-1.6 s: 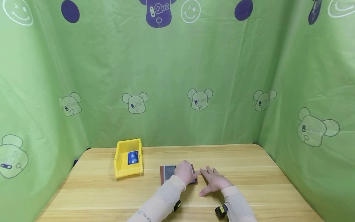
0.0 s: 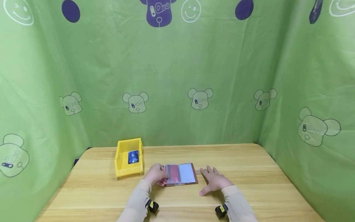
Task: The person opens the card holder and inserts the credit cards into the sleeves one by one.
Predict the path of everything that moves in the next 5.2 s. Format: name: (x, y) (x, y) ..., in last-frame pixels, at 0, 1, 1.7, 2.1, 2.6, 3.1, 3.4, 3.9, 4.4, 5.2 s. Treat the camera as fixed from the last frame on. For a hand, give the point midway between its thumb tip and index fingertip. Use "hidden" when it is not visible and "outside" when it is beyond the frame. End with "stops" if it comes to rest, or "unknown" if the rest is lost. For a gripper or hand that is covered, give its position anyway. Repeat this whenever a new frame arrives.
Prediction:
blue credit card: (133, 157) (133, 157) (135, 157) (135, 157) (135, 158) (133, 149) (137, 148) (161, 161) (175, 170) (182, 174)
left hand: (176, 175) (148, 146) (140, 146) (141, 148) (141, 152) (138, 145) (141, 144) (164, 156) (178, 164) (185, 169)

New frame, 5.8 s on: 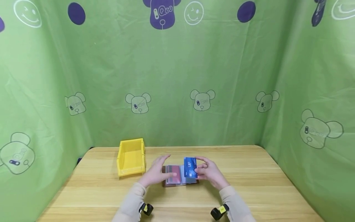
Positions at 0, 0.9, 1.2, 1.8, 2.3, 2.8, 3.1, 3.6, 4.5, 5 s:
blue credit card: (190, 168) (191, 169) (187, 171) (187, 172) (182, 173) (177, 173) stops
left hand: (181, 163) (177, 174) (178, 175) (177, 174) (177, 174) stops
right hand: (204, 163) (205, 164) (200, 166) (199, 167) (195, 168) (190, 168) (188, 169) (191, 167) (213, 168) (214, 171)

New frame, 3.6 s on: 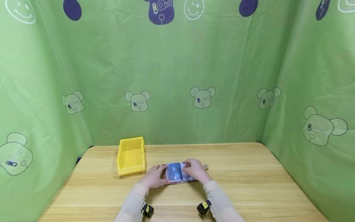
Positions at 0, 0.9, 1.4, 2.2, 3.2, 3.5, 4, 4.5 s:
brown leather card holder: (180, 173) (181, 173) (182, 173) (185, 172) (189, 172) stops
left hand: (177, 173) (174, 172) (176, 171) (184, 159) (199, 184) stops
right hand: (191, 165) (214, 166) (215, 169) (214, 169) (202, 167) stops

